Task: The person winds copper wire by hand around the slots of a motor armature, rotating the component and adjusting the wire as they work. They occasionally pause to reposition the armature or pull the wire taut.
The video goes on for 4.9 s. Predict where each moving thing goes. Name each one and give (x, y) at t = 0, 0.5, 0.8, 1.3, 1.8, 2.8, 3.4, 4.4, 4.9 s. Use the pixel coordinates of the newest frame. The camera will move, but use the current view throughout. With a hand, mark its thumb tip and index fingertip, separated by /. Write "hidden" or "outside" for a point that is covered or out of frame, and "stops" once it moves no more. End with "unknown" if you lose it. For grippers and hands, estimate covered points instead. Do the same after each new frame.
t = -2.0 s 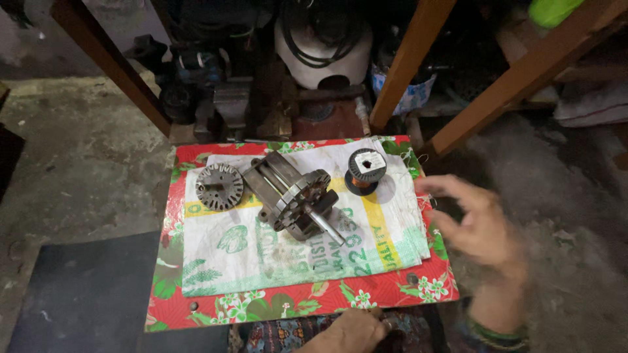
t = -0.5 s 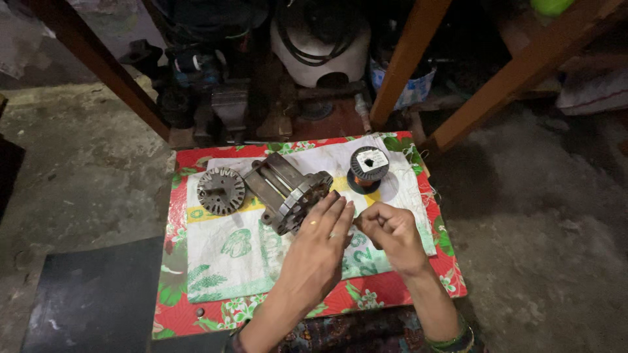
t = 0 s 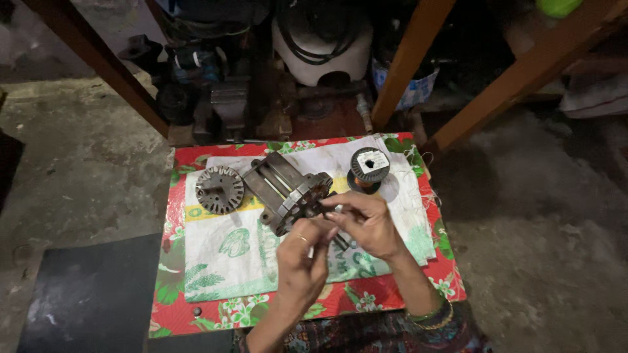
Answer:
left hand: (331, 233)/(331, 230) (313, 188)/(309, 190) (301, 171)/(302, 178) (287, 163)/(288, 169) (298, 182)/(299, 183) (318, 231)/(319, 227) (303, 161)/(306, 167) (299, 169)/(300, 174) (285, 178)/(286, 175)
right hand: (333, 219)/(327, 205) (322, 211)/(314, 203) (318, 215)/(314, 204) (317, 220)/(313, 206) (350, 225)/(337, 215) (326, 212)/(315, 201) (318, 208)/(316, 201) (337, 201)/(328, 193) (348, 218)/(336, 208)

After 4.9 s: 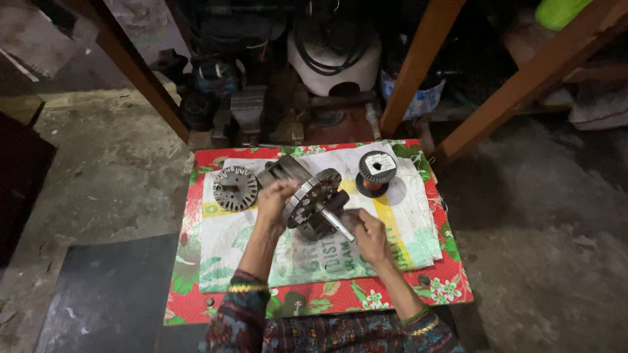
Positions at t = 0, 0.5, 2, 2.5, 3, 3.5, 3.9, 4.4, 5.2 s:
slotted motor armature with steel shaft: (313, 198) (312, 198) (318, 187) stops
left hand: (296, 183)/(297, 179) (271, 202)/(276, 187) (316, 196)/(311, 176) (317, 194)/(312, 176) (318, 193)/(312, 176) (315, 196)/(312, 176) (315, 197)/(312, 176) (317, 197)/(311, 181) (313, 191)/(313, 179)
right hand: (357, 223)/(345, 213) (346, 236)/(340, 225) (329, 190)/(321, 167) (332, 189)/(321, 166) (329, 191)/(321, 166) (327, 190)/(320, 168) (326, 191)/(322, 168) (326, 194)/(321, 167) (327, 188)/(322, 169)

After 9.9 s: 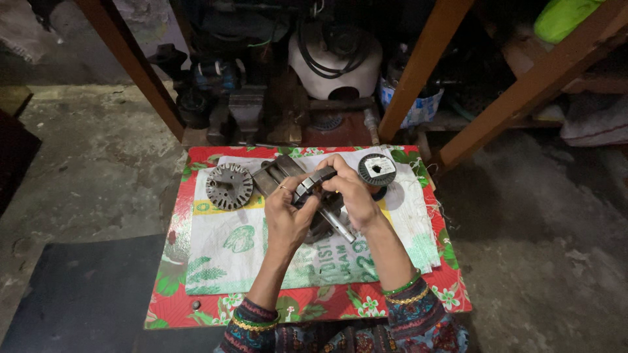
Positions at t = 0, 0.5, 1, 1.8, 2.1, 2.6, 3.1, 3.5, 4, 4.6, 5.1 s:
left hand: (314, 195)/(312, 175) (313, 196)/(311, 176) (314, 197)/(310, 176) (312, 196)/(311, 178) (312, 198)/(310, 177) (316, 193)/(311, 180) (317, 193)/(311, 179) (315, 194)/(309, 179) (303, 189)/(304, 176) (309, 220)/(301, 200) (319, 221)/(319, 218)
right hand: (328, 185)/(321, 175) (325, 182)/(321, 174) (327, 184)/(318, 169) (325, 184)/(317, 171) (324, 186)/(316, 174) (325, 183)/(316, 175) (325, 181)/(316, 173) (316, 187)/(317, 172) (341, 197)/(332, 195) (347, 207)/(343, 207) (339, 212)/(338, 206)

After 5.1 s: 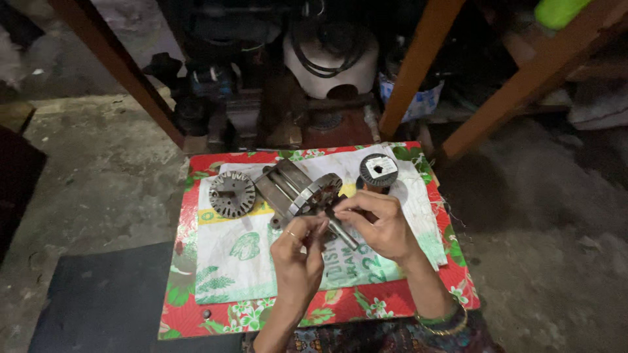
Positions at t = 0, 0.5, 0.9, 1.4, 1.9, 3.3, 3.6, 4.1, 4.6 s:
left hand: (322, 224)/(322, 222) (307, 183)/(307, 183) (298, 160)/(301, 168) (298, 166)/(300, 171) (302, 173)/(303, 178) (337, 228)/(344, 215) (317, 216)/(322, 213) (306, 161)/(306, 165) (294, 160)/(293, 166)
right hand: (342, 215)/(340, 209) (324, 206)/(319, 197) (320, 214)/(320, 203) (327, 211)/(323, 207) (338, 221)/(329, 217) (369, 228)/(359, 236) (337, 205)/(324, 202) (334, 205)/(321, 203) (335, 209)/(322, 208)

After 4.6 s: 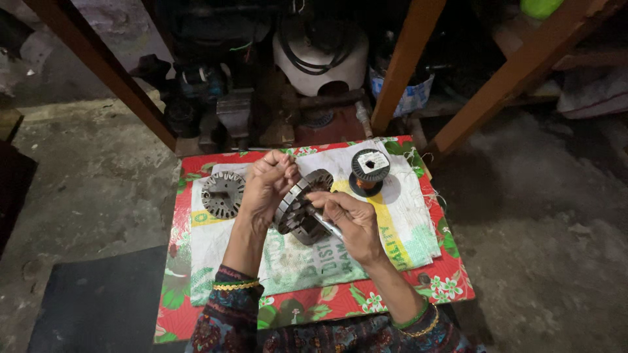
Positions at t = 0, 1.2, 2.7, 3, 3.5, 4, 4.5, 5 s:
left hand: (287, 158)/(286, 164) (308, 202)/(318, 184) (290, 160)/(295, 166) (290, 160)/(295, 166) (297, 175)/(299, 178) (296, 179)/(298, 169) (311, 198)/(295, 173) (317, 192)/(300, 168)
right hand: (329, 206)/(316, 205) (387, 238)/(372, 243) (331, 202)/(318, 204) (331, 203)/(317, 200) (347, 199)/(336, 198) (365, 205)/(356, 215) (342, 212)/(337, 210) (346, 204)/(339, 211)

